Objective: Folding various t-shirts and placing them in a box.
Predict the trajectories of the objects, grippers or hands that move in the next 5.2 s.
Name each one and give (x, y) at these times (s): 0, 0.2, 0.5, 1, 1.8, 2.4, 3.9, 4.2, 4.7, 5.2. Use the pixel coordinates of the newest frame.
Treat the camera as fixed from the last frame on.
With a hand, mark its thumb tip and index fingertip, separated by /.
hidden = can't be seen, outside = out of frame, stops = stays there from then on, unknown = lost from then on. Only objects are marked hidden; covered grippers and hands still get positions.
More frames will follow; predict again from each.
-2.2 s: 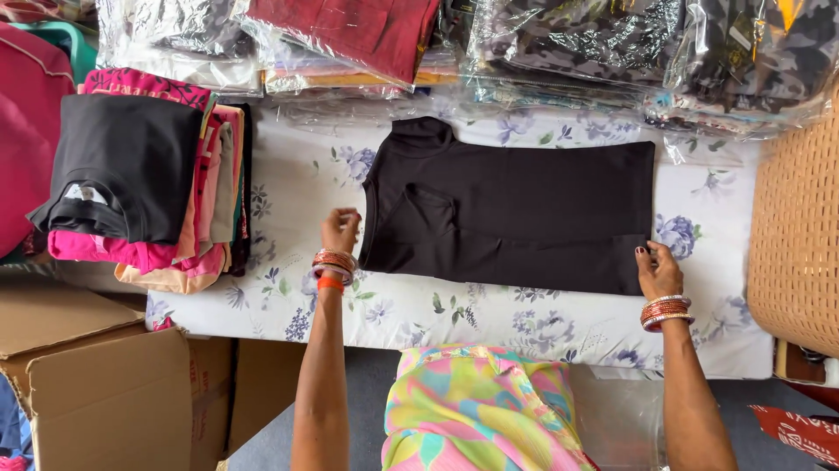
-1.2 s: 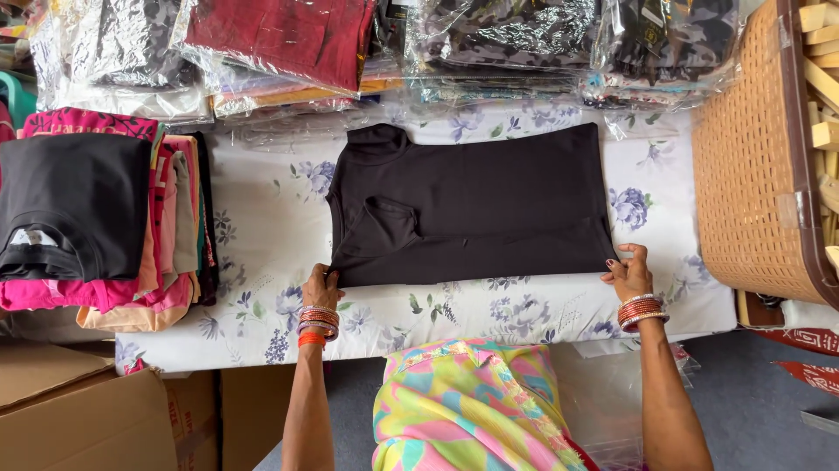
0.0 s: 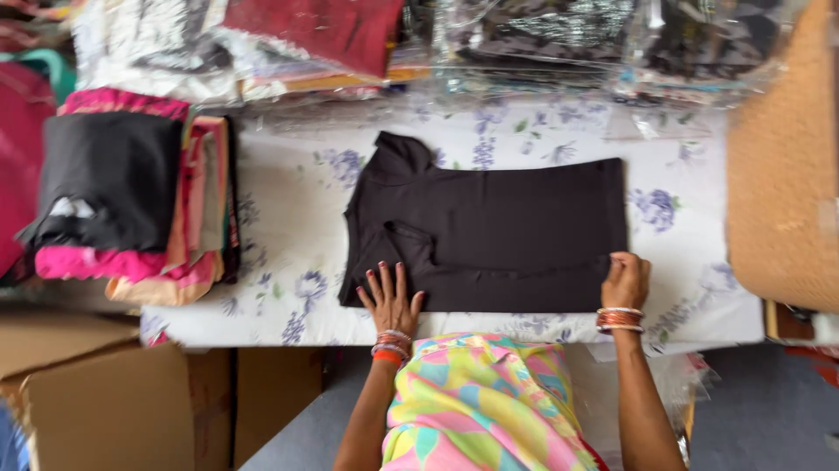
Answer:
black Gucci t-shirt: (485, 235) (484, 236) (484, 236) (484, 236) (484, 236) (484, 236) (483, 259) (482, 257) (468, 267) (475, 257)
left hand: (421, 292)/(397, 264) (417, 290)/(391, 263) (413, 289)/(381, 263) (391, 285)/(358, 262) (393, 291)/(368, 265) (386, 179)/(390, 144) (366, 258)/(374, 254) (356, 237)/(360, 232) (351, 205)/(335, 195) (353, 194)/(341, 179)
right hand: (611, 260)/(613, 255) (596, 260)/(601, 252) (489, 307)/(492, 271) (591, 277)/(612, 248) (589, 279)/(608, 249) (602, 183)/(588, 150) (605, 257)/(604, 244) (603, 262)/(602, 246) (512, 243)/(527, 207) (581, 210)/(605, 180)

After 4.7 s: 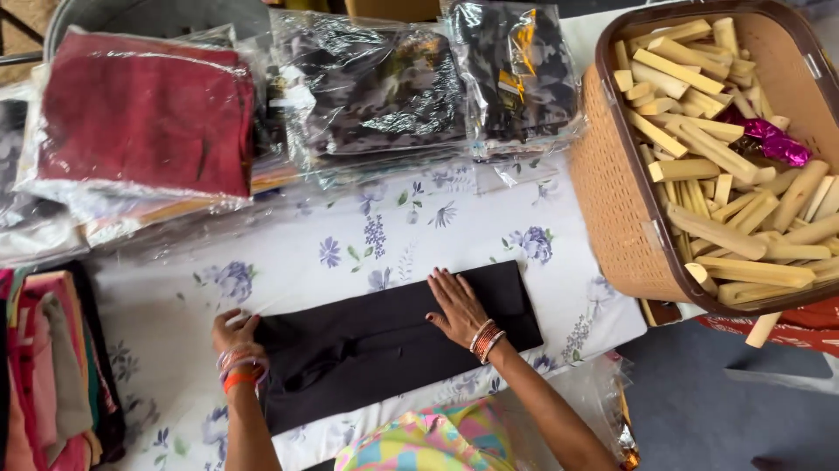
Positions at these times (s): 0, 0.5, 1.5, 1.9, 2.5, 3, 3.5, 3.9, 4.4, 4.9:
black Gucci t-shirt: (396, 343) (400, 331) (400, 331) (400, 331) (400, 331) (400, 331) (401, 332) (402, 339) (357, 350) (327, 356)
left hand: (259, 315)/(239, 310) (259, 303)/(241, 292) (295, 302)/(264, 283) (334, 368)/(310, 345) (337, 360)/(320, 345) (340, 351)/(316, 327) (373, 341)/(349, 317) (380, 334)/(389, 313) (292, 393)/(318, 360) outside/(173, 466)
right hand: (428, 313)/(432, 275) (483, 260)/(494, 229) (486, 263)/(497, 233) (511, 291)/(538, 271) (518, 291)/(542, 278) (507, 292)/(535, 279) (504, 291)/(531, 285) (502, 293)/(502, 285) (383, 319)/(388, 298) (264, 368)/(281, 327)

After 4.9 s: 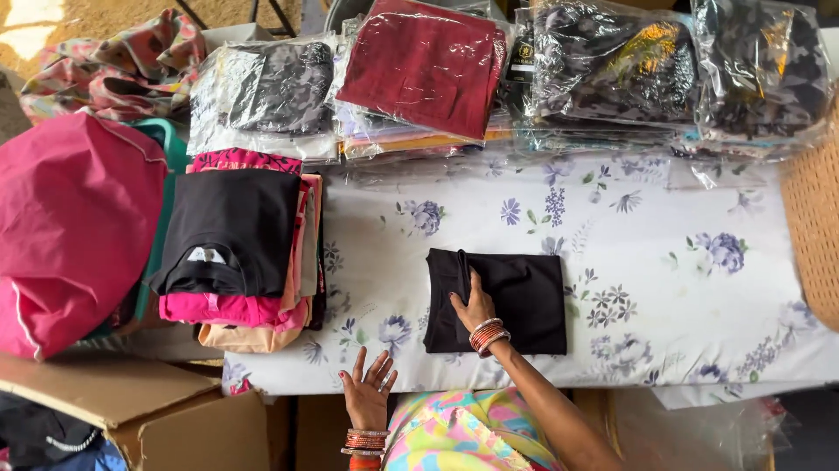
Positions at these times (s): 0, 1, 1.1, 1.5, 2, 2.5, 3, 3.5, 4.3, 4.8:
black Gucci t-shirt: (501, 302) (503, 296) (504, 296) (554, 304) (572, 304) (565, 306) (562, 295) (562, 295) (564, 296) (520, 291)
left hand: (341, 371)/(365, 347) (467, 318)/(440, 300) (468, 317)/(444, 301) (520, 337)/(495, 312) (514, 262)/(505, 253) (499, 266)/(490, 257) (542, 337)/(531, 299) (528, 360)/(533, 326) (513, 308)/(533, 325) (505, 307)/(528, 319)
right hand: (450, 294)/(470, 264) (554, 305)/(573, 296) (557, 302)/(574, 292) (609, 304)/(625, 292) (622, 251)/(621, 240) (624, 249)/(627, 243) (613, 311)/(622, 276) (615, 348)/(619, 311) (617, 281)/(640, 280) (532, 327)/(521, 318)

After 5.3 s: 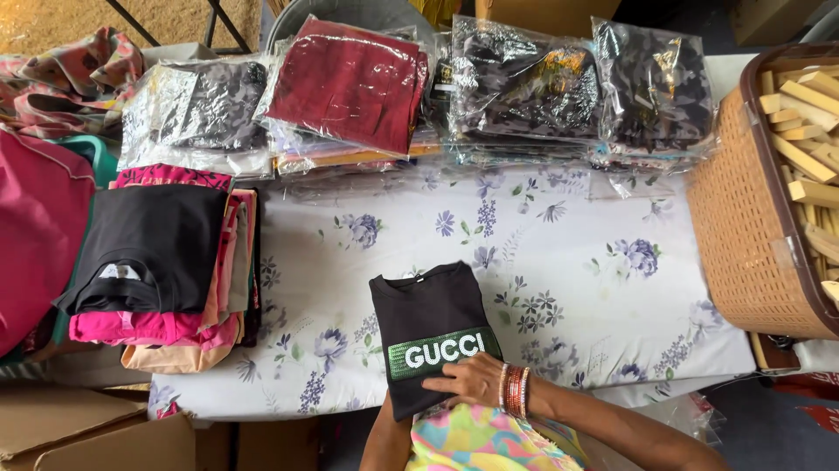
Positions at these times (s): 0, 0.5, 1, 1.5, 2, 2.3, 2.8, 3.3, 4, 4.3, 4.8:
black Gucci t-shirt: (435, 334) (435, 313) (462, 303) (476, 302) (492, 317) stops
left hand: (393, 317)/(423, 320) (390, 308)/(426, 305) (384, 302)/(423, 292) (427, 331)/(426, 319) (449, 367)/(442, 356) (431, 344)/(426, 366) (423, 334)/(404, 320) (427, 330)/(423, 309) (481, 328)/(462, 302) (445, 318)/(426, 302) (458, 341)/(447, 313)
right hand: (449, 408)/(425, 383) (499, 333)/(487, 328) (538, 308)/(517, 298) (524, 330)/(538, 327) (552, 347)/(562, 343) (551, 336)/(570, 321) (505, 297)/(519, 268) (506, 328)/(514, 297) (520, 341)/(531, 309) (514, 333)/(527, 300) (475, 348)/(474, 315)

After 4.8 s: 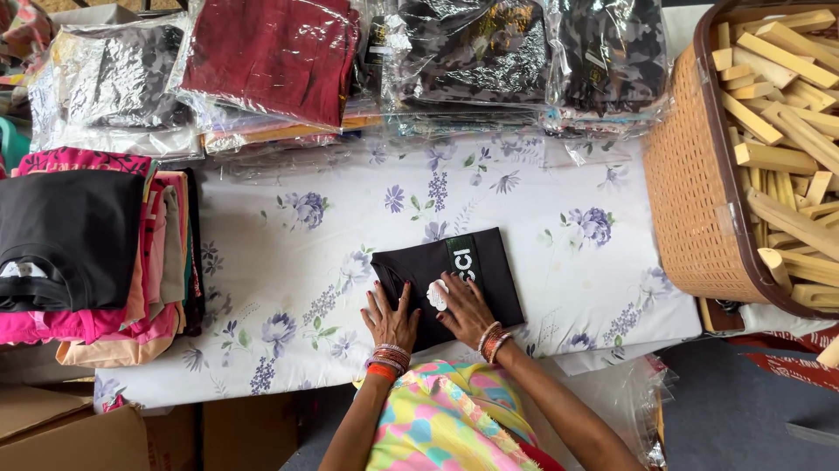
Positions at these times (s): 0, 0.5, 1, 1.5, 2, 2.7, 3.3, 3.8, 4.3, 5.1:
black Gucci t-shirt: (446, 287) (446, 293) (442, 300) (459, 310) (430, 321) (97, 287) outside outside stops
navy garment with blue print: hidden hidden hidden hidden hidden outside outside outside outside (35, 454)
left hand: (419, 312)/(407, 285) (487, 372)/(491, 366) (501, 341)/(518, 341) (427, 306)/(449, 291) (369, 313)/(402, 290) (120, 338)/(150, 285) (34, 341)/(62, 289) (111, 320)/(91, 316) (111, 400)/(109, 387) outside
right hand: (435, 319)/(434, 285) (497, 286)/(513, 279) (484, 277)/(503, 268) (511, 301)/(507, 288) (492, 302)/(487, 282) (251, 198)/(240, 184) (83, 162)/(69, 152) (108, 161)/(76, 143) (276, 252)/(265, 226) (338, 307)/(323, 297)

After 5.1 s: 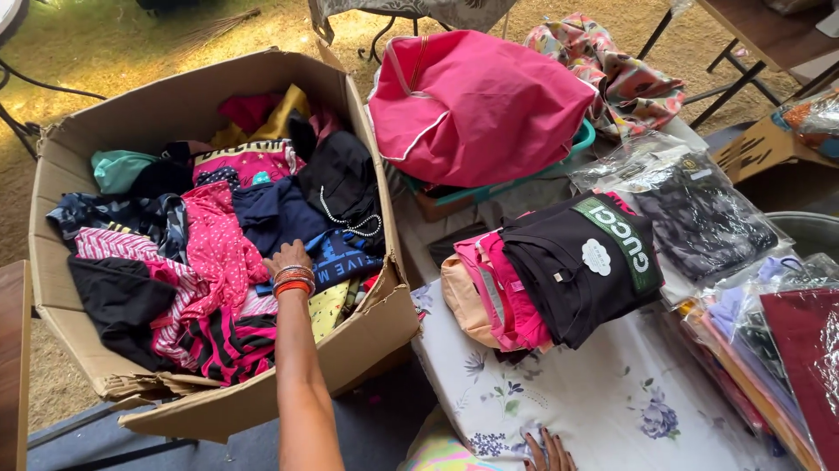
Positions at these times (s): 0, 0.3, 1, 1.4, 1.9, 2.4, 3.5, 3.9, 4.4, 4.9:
navy garment with blue print: (330, 259) (314, 244) (337, 282) (325, 258) (368, 333) (421, 359) (411, 344) (357, 311) (574, 465) outside
left hand: (307, 257)/(295, 248) (287, 224)/(281, 227) (337, 283)/(325, 237) (295, 212)/(303, 213) (457, 462)/(461, 456) (324, 272)/(327, 258) (338, 271)/(325, 277) (227, 270)/(238, 261) outside outside
right hand: (522, 455)/(527, 434) (528, 456)/(531, 433) (531, 458)/(534, 436) (536, 458)/(537, 431) (493, 387)/(491, 352) (548, 419)/(542, 404) (521, 420)/(522, 404) (521, 414)/(522, 394) outside/(470, 428) outside

